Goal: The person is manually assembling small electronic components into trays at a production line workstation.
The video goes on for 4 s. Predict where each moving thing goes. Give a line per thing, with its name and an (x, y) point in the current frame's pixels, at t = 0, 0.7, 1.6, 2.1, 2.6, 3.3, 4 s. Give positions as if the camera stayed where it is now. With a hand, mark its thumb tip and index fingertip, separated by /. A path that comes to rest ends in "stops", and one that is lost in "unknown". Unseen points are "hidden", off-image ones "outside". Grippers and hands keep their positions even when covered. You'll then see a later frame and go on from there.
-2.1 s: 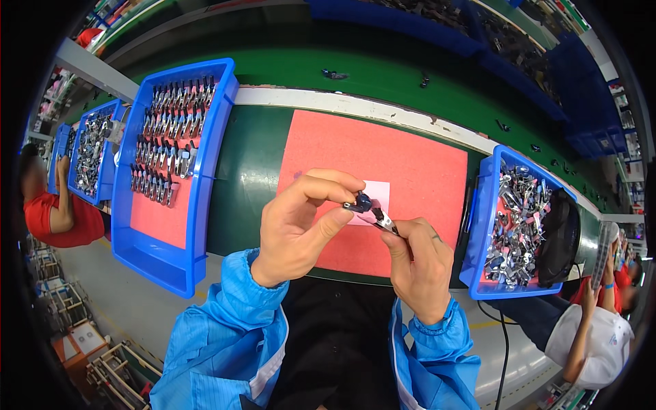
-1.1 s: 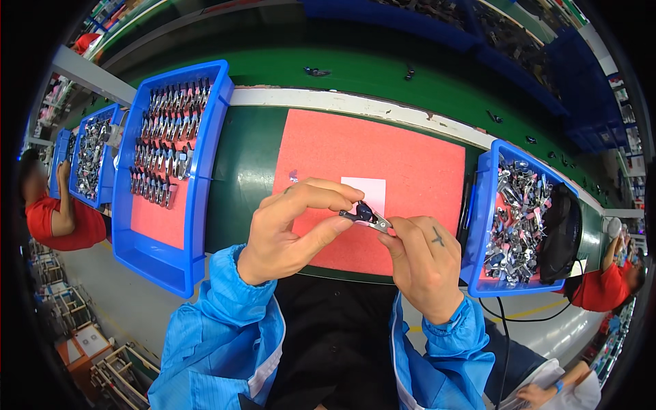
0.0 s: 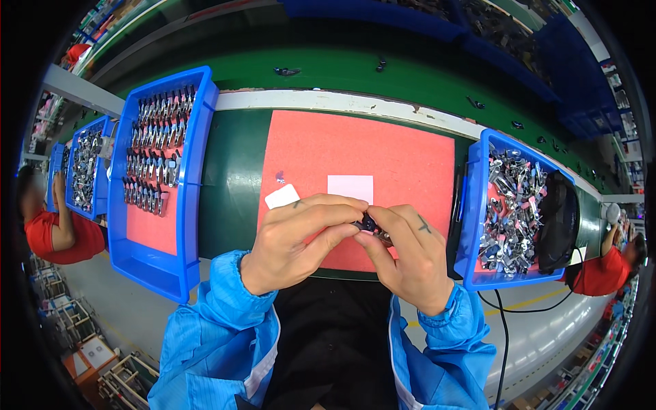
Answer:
dark blue earbud: (367, 222) (394, 200) hidden hidden hidden hidden hidden
metal spring clamp with pink tips: (382, 235) (402, 206) (176, 198) hidden hidden (170, 203) (170, 203)
dark blue earbud: (380, 64) (380, 64) (380, 64) (380, 64) hidden hidden (393, 182)
left hand: (350, 228)/(358, 214) (345, 240)/(339, 200) (180, 207)/(172, 212) (256, 147)/(248, 133) (345, 52)/(345, 44) (334, 220)/(328, 197) (353, 211)/(346, 197)
right hand: (364, 234)/(372, 209) (370, 223)/(378, 199) (325, 237)/(325, 231) outside/(338, 409) outside (356, 221)/(352, 195) (364, 207)/(359, 195)

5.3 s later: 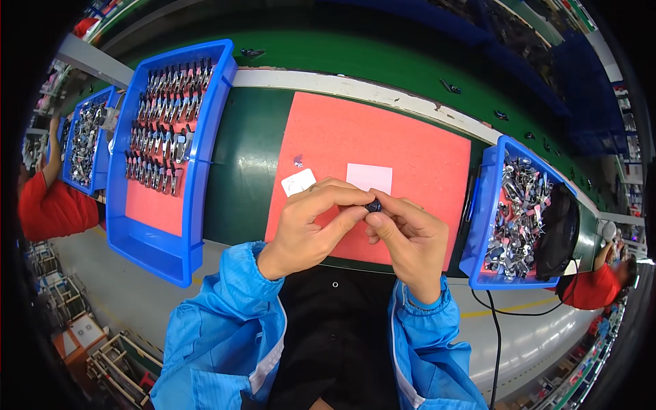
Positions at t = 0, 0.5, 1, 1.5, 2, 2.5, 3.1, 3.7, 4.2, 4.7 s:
dark blue earbud: (373, 206) (373, 208) (361, 216) (310, 179) (291, 177) (316, 183) (409, 183) (342, 192) (353, 209) (353, 202)
metal spring clamp with blue tips: hidden hidden hidden hidden hidden hidden (371, 232) (363, 206) (368, 221) (364, 217)
left hand: (359, 213)/(367, 197) (358, 214)/(367, 198) (350, 222)/(354, 208) (300, 191)/(303, 183) (296, 179)/(297, 174) (318, 186)/(314, 176) (374, 200)/(373, 184) (306, 211)/(302, 181) (322, 227)/(330, 199) (325, 219)/(327, 201)
right hand: (373, 216)/(371, 192) (379, 215)/(372, 197) (365, 220)/(356, 204) (455, 216)/(451, 201) (509, 219)/(514, 209) (510, 214)/(513, 214) (373, 232)/(378, 225) (369, 221)/(382, 217) (371, 234)/(380, 224) (362, 232)/(372, 220)

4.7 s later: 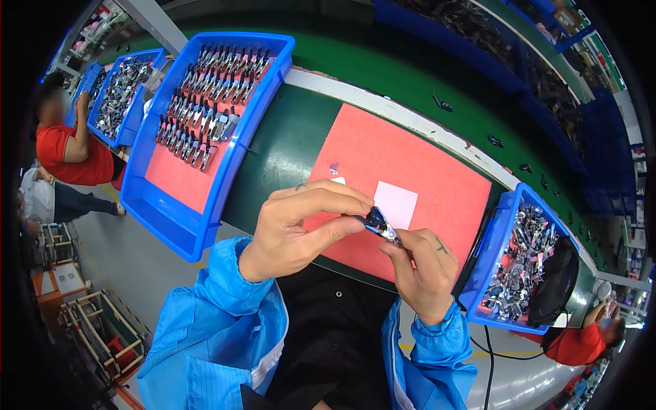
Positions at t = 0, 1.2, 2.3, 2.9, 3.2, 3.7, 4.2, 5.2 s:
dark blue earbud: (374, 217) (250, 182) hidden hidden hidden hidden hidden hidden
metal spring clamp with blue tips: (387, 232) (256, 185) hidden (215, 164) stops
dark blue earbud: (442, 104) (442, 104) (442, 104) (482, 180) (442, 247) (394, 199) (393, 207) (386, 216)
left hand: (355, 225)/(362, 209) (261, 199)/(245, 169) (372, 121)/(377, 108) (462, 172)/(473, 159) (424, 244)/(445, 217) (390, 210)/(405, 198) (379, 204)/(387, 190) (373, 222)/(379, 210)
right hand: (382, 245)/(395, 236) (348, 226)/(350, 219) (374, 241)/(376, 238) (432, 232)/(413, 226) (436, 251)/(405, 255) (390, 218)/(384, 206) (398, 219)/(402, 196) (391, 226)/(390, 210)

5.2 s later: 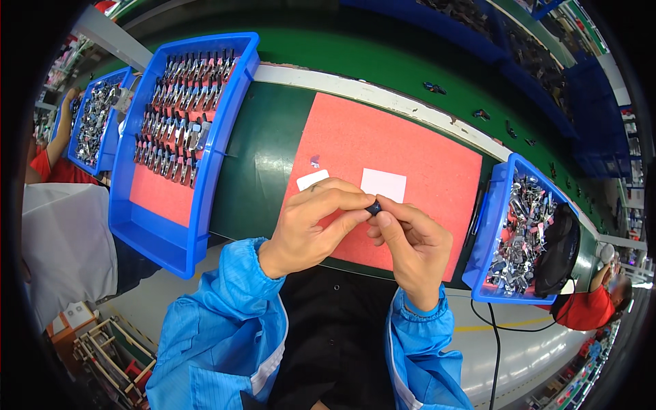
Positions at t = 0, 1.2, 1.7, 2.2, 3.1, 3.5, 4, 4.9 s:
dark blue earbud: (373, 207) (324, 182) (320, 179) (321, 181) (321, 185) (328, 185) (366, 160) (365, 201)
metal spring clamp with pale tips: hidden hidden hidden hidden (378, 211) (368, 217) (353, 230) (386, 212)
left hand: (361, 214)/(366, 200) (310, 194)/(311, 188) (304, 182)/(303, 176) (312, 180)/(306, 175) (322, 197)/(315, 190) (325, 195)/(317, 189) (356, 181)/(354, 172) (344, 211)/(349, 198)
right hand: (381, 216)/(378, 199) (501, 226)/(501, 213) (499, 220)/(505, 223) (520, 236)/(517, 241) (379, 222)/(373, 223) (372, 226)/(364, 225) (351, 237)/(345, 228) (383, 226)/(395, 213)

